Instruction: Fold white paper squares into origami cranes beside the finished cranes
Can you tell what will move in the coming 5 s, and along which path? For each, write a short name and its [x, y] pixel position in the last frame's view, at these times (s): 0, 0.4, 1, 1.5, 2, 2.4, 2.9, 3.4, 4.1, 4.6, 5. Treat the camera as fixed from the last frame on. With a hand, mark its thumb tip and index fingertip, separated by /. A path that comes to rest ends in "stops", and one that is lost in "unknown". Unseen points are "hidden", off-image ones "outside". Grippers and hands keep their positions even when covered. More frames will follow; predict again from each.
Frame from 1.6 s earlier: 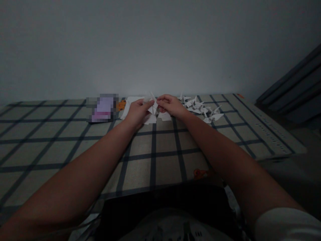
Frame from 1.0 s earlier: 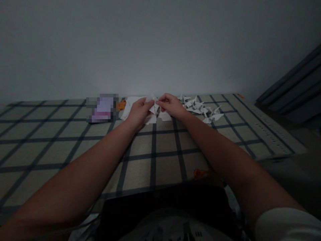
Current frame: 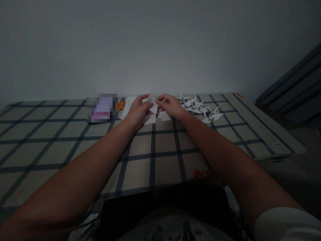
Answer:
partly folded white paper: [152, 104] [152, 105] [153, 105] [153, 101] [153, 101] [153, 101] [156, 99] [154, 108] [152, 108] stops
left hand: [153, 105]/[151, 97] [154, 105]/[151, 96] [155, 104]/[151, 96] [156, 106]/[153, 95] [159, 107]/[153, 95] [160, 108]/[155, 96] [161, 112]/[156, 96] [156, 100]/[154, 101] [153, 98]/[151, 98] stops
right hand: [155, 102]/[156, 103] [154, 102]/[157, 103] [155, 102]/[158, 102] [155, 102]/[161, 102] [155, 101]/[160, 102] [156, 101]/[160, 102] [158, 98]/[162, 100] [154, 104]/[159, 104] [154, 105]/[156, 107] stops

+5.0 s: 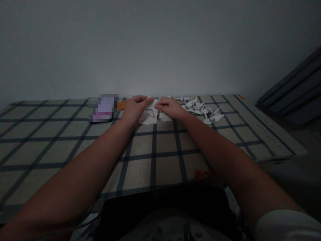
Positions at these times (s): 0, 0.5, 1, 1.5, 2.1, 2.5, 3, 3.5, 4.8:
partly folded white paper: [152, 108] [151, 108] [151, 107] [153, 103] [155, 98] [156, 98] [158, 104] [159, 105] [157, 103]
left hand: [155, 98]/[150, 100] [152, 96]/[148, 97] [149, 93]/[148, 97] [140, 88]/[147, 96] [148, 92]/[153, 98] [152, 96]/[155, 100] [157, 101]/[158, 102] [157, 101]/[158, 104] [153, 97]/[155, 102]
right hand: [154, 107]/[155, 109] [153, 106]/[154, 108] [154, 105]/[154, 105] [158, 100]/[158, 101] [159, 96]/[161, 98] [159, 96]/[162, 99] [158, 98]/[163, 100] [156, 99]/[162, 101] [158, 97]/[160, 100]

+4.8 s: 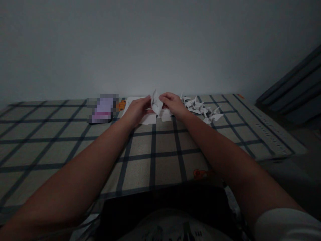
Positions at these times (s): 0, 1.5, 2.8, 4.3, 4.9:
left hand: [153, 97]/[155, 102] [153, 98]/[155, 101] [156, 103]/[154, 108] [153, 98]/[152, 104] [151, 97]/[150, 100]

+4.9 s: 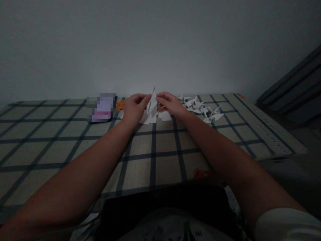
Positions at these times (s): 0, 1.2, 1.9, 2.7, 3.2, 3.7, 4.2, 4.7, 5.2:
partly folded white paper: [152, 103] [154, 103] [158, 105] [160, 104] [160, 100] [162, 97] [162, 97] [158, 101] [153, 101]
left hand: [151, 96]/[150, 99] [153, 98]/[152, 108] [158, 101]/[157, 107] [159, 102]/[157, 109] [160, 101]/[159, 108] [160, 102]/[160, 112] [158, 106]/[161, 98] [161, 106]/[158, 109] [156, 102]/[154, 107]
right hand: [155, 99]/[156, 98] [156, 98]/[161, 97] [157, 95]/[163, 100] [161, 90]/[167, 97] [158, 93]/[163, 100] [162, 90]/[167, 97] [163, 90]/[168, 97] [158, 94]/[165, 101] [155, 98]/[159, 104]

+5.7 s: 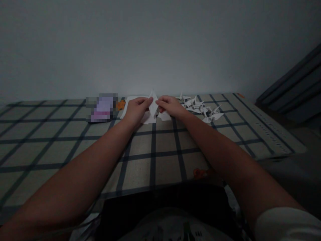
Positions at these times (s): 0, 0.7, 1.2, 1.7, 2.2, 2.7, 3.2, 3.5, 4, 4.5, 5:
partly folded white paper: [153, 104] [152, 109] [150, 110] [152, 109] [155, 101] [151, 97] [154, 101] stops
left hand: [153, 99]/[152, 104] [151, 97]/[150, 101] [152, 97]/[150, 99] [152, 96]/[150, 94] [157, 104]/[151, 107] [152, 100]/[148, 104] [153, 102]/[151, 102] [154, 103]/[152, 104] [155, 103]/[152, 104] [155, 104]/[152, 105] [156, 106]/[156, 103]
right hand: [155, 102]/[159, 106] [153, 107]/[158, 110] [150, 107]/[155, 113] [151, 105]/[159, 110] [156, 96]/[160, 105] [155, 99]/[159, 98] [155, 106]/[152, 101] [155, 105]/[154, 103] [156, 106]/[154, 103] [156, 106]/[155, 103] [157, 103]/[157, 104]

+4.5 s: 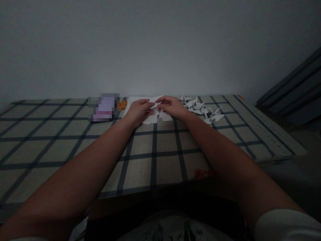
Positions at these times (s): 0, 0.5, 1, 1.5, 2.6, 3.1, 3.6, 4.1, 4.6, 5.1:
partly folded white paper: [155, 102] [157, 102] [157, 102] [157, 98] [153, 98] [150, 98] [148, 98] [148, 99] [151, 102] [152, 101]
left hand: [156, 104]/[153, 105] [157, 106]/[157, 104] [160, 107]/[158, 105] [157, 104]/[155, 103] [156, 103]/[152, 106] [155, 99]/[152, 103] [152, 97]/[147, 104] [155, 98]/[152, 100] [151, 97]/[148, 98] [150, 95]/[147, 98]
right hand: [157, 107]/[156, 104] [158, 103]/[159, 104] [159, 102]/[161, 99] [160, 99]/[163, 94] [157, 104]/[160, 109] [156, 105]/[158, 110] [156, 104]/[158, 110] [155, 105]/[159, 109] [156, 105]/[161, 108] [159, 104]/[162, 106]

